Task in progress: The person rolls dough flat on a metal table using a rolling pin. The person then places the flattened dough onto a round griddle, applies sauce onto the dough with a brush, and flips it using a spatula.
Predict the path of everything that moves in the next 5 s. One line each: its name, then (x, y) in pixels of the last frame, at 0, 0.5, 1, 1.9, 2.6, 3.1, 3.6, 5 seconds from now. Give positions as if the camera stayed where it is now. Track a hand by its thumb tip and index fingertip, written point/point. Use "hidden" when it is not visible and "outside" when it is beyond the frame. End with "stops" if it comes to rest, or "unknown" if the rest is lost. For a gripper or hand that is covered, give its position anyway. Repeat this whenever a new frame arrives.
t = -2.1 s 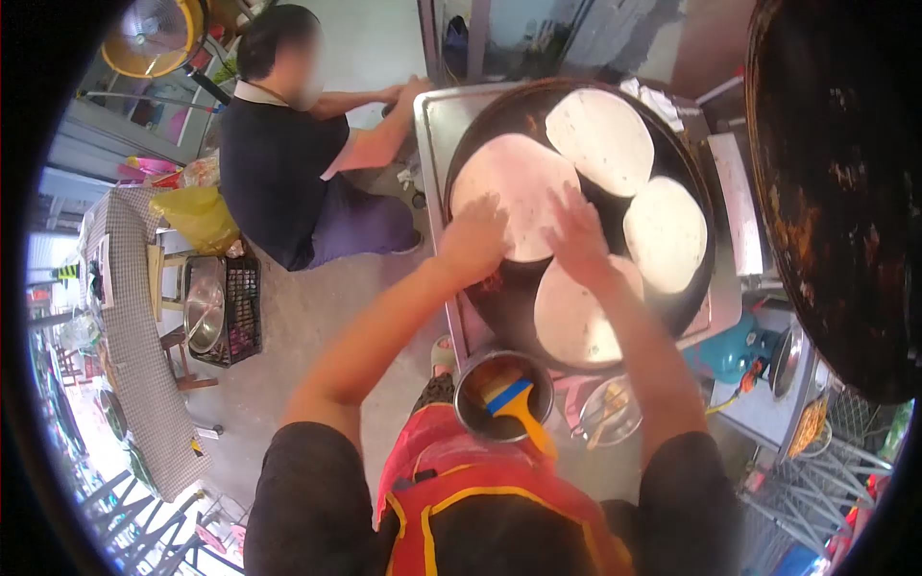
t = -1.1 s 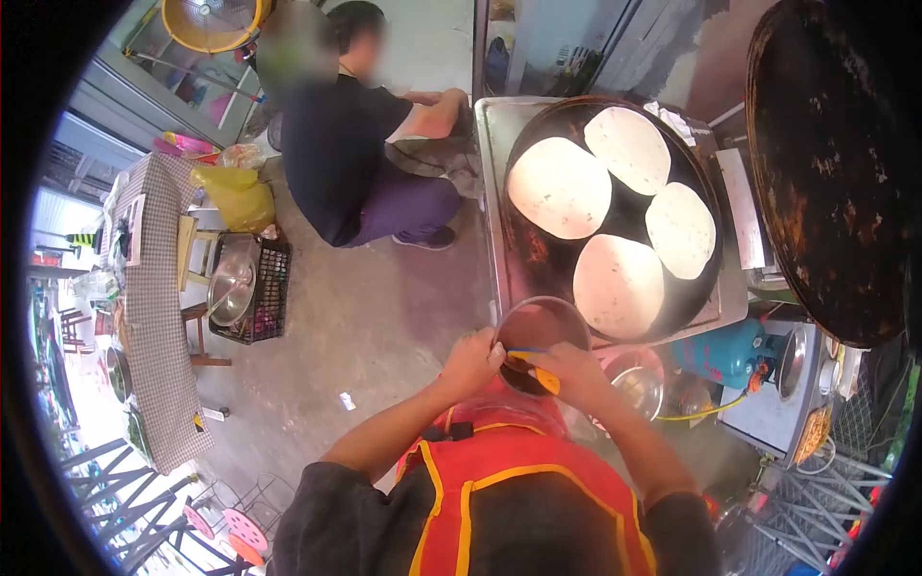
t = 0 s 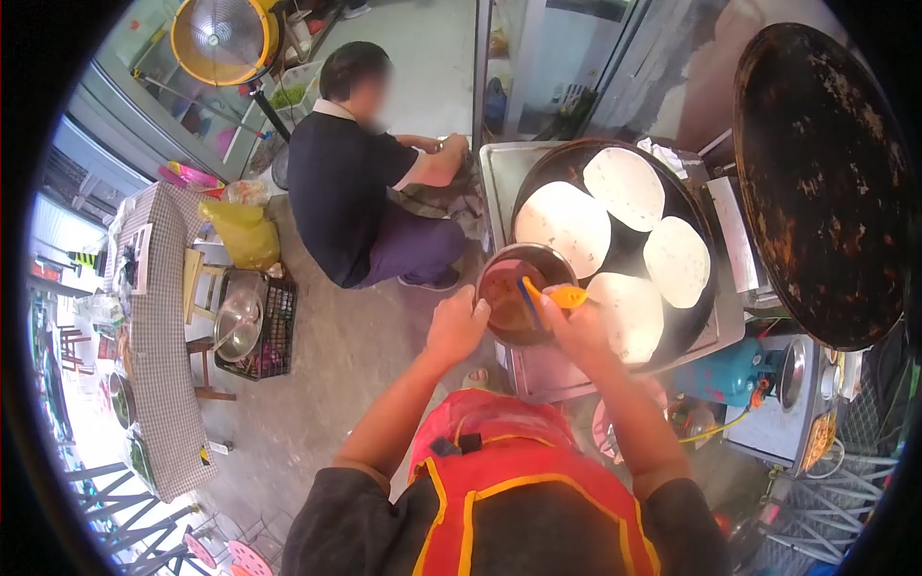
steel bowl of sauce: (526, 294) (531, 295) (538, 275) (494, 279) (502, 279) (540, 253) (543, 256) (565, 262)
orange and blue basting brush: (545, 300) (550, 300) (570, 271) (574, 191) (594, 207) (594, 237) (650, 273) (690, 341)
left hand: (482, 304)/(472, 308) (489, 303)/(477, 308) (500, 287)/(489, 293) (455, 303)/(452, 317) (459, 303)/(454, 317) (503, 268)/(493, 274) (503, 264)/(491, 271) (519, 262)/(508, 273)
right hand: (549, 298)/(549, 294) (555, 297)/(553, 293) (598, 257)/(587, 260) (583, 196)/(582, 197) (601, 221)/(600, 216) (612, 230)/(606, 227) (668, 268)/(659, 272) (693, 336)/(686, 342)

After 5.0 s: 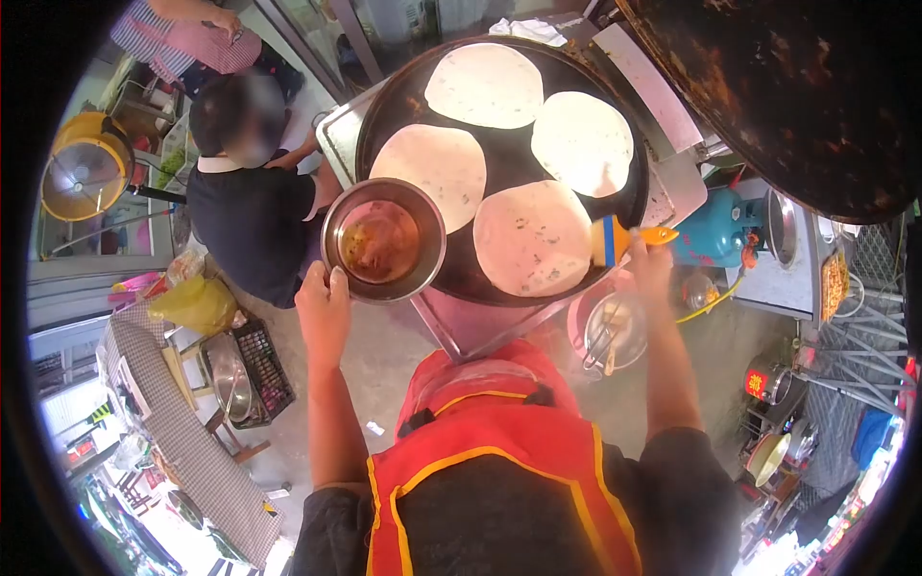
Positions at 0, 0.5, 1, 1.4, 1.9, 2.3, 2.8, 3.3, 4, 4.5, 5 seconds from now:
steel bowl of sauce: (383, 240) (420, 232) (469, 204) (437, 206) (442, 204) (441, 203) (453, 209) (447, 211) (419, 184) (375, 206) (380, 211)
orange and blue basting brush: (624, 239) (599, 189) (558, 183) (645, 150) (578, 124) (538, 156) (638, 188) (620, 197) (529, 131) (569, 57) (499, 103)
left hand: (334, 267)/(330, 284) (372, 252)/(366, 263) (419, 221)/(409, 226) (393, 230)/(387, 240) (397, 225)/(396, 235) (397, 222)/(394, 233) (403, 225)/(400, 236) (400, 229)/(391, 239) (376, 206)/(369, 215) (335, 239)/(333, 252) (339, 245)/(337, 254)
right hand: (623, 233)/(618, 242) (620, 189)/(609, 197) (587, 170)/(578, 173) (646, 133)/(645, 143) (588, 101)/(590, 113) (557, 139)/(548, 123) (654, 167)/(650, 171) (633, 178)/(631, 180) (532, 93)/(522, 99) (552, 34)/(554, 49) (484, 75)/(491, 85)

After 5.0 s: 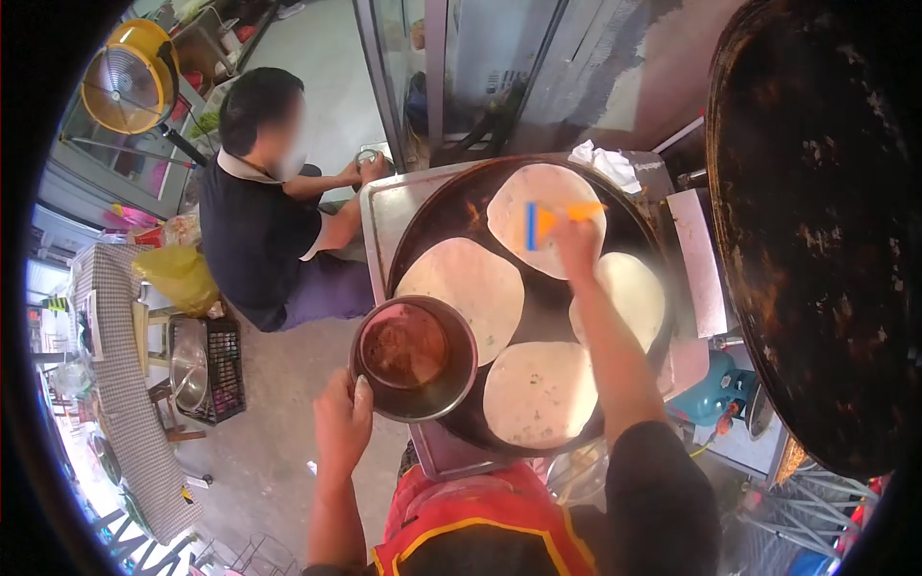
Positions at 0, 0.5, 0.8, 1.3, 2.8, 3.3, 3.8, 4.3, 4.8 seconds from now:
steel bowl of sauce: (415, 359) (409, 376) (407, 395) (454, 430) (337, 487) (288, 447) (283, 423) (289, 418) (295, 419)
orange and blue basting brush: (549, 223) (485, 233) (612, 264) (450, 388) (347, 398) stops
metal slotted spatula tongs: (567, 477) (567, 477) (567, 477) (567, 477) (486, 474) (472, 359) (439, 349) (461, 456) (430, 421)
left hand: (363, 381)/(358, 385) (358, 398)/(351, 404) (358, 417)/(350, 422) (396, 440)/(385, 447) (302, 507)/(308, 514) (254, 468)/(260, 470) (249, 440)/(256, 449) (254, 432)/(259, 441) (259, 430)/(263, 440)
right hand: (558, 216)/(558, 228) (505, 260)/(507, 254) (624, 260)/(615, 275) (508, 467)/(511, 450) (499, 520)/(492, 518) (457, 394)/(454, 394) (443, 413)/(471, 385) (467, 498)/(468, 500) (426, 457)/(424, 459)

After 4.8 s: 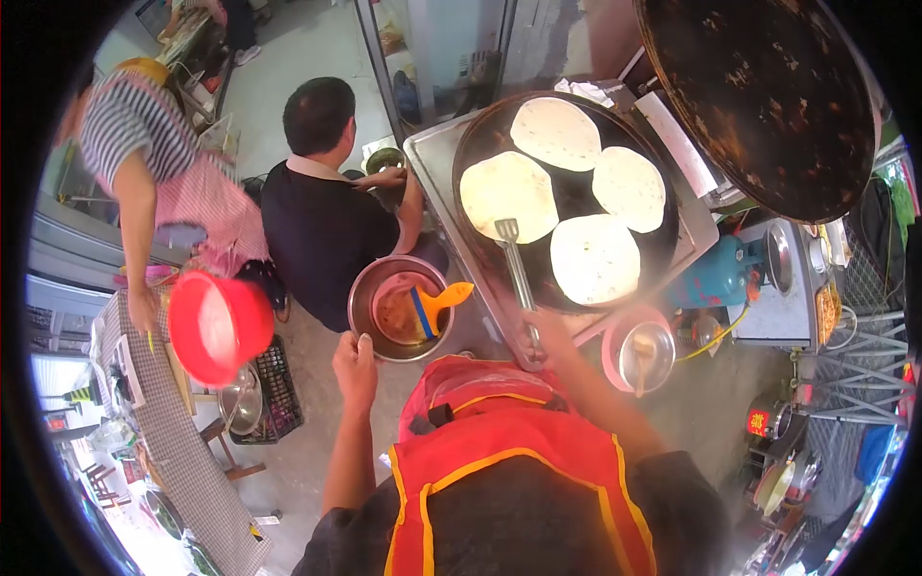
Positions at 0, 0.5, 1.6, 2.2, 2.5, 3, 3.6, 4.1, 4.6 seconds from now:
steel bowl of sauce: (401, 310) (415, 304) (473, 268) (515, 273) (492, 282) (460, 303) (456, 310) (451, 309) (492, 282)
metal slotted spatula tongs: (520, 284) (549, 268) (614, 297) (645, 325) (629, 303) (592, 230) (597, 129) (568, 161) (678, 284)
left hand: (363, 334)/(368, 347) (374, 328)/(374, 345) (432, 285)/(423, 287) (481, 280)/(467, 268) (449, 292)/(452, 278) (415, 322)/(413, 334) (421, 340)/(428, 353) (416, 340)/(422, 350) (450, 309)/(445, 320)
right hand: (527, 313)/(525, 319) (545, 302)/(549, 291) (585, 342)/(598, 323) (613, 369)/(619, 353) (607, 355)/(616, 341) (594, 249)/(584, 253) (588, 156)/(585, 157) (585, 207)/(592, 187) (693, 304)/(688, 315)

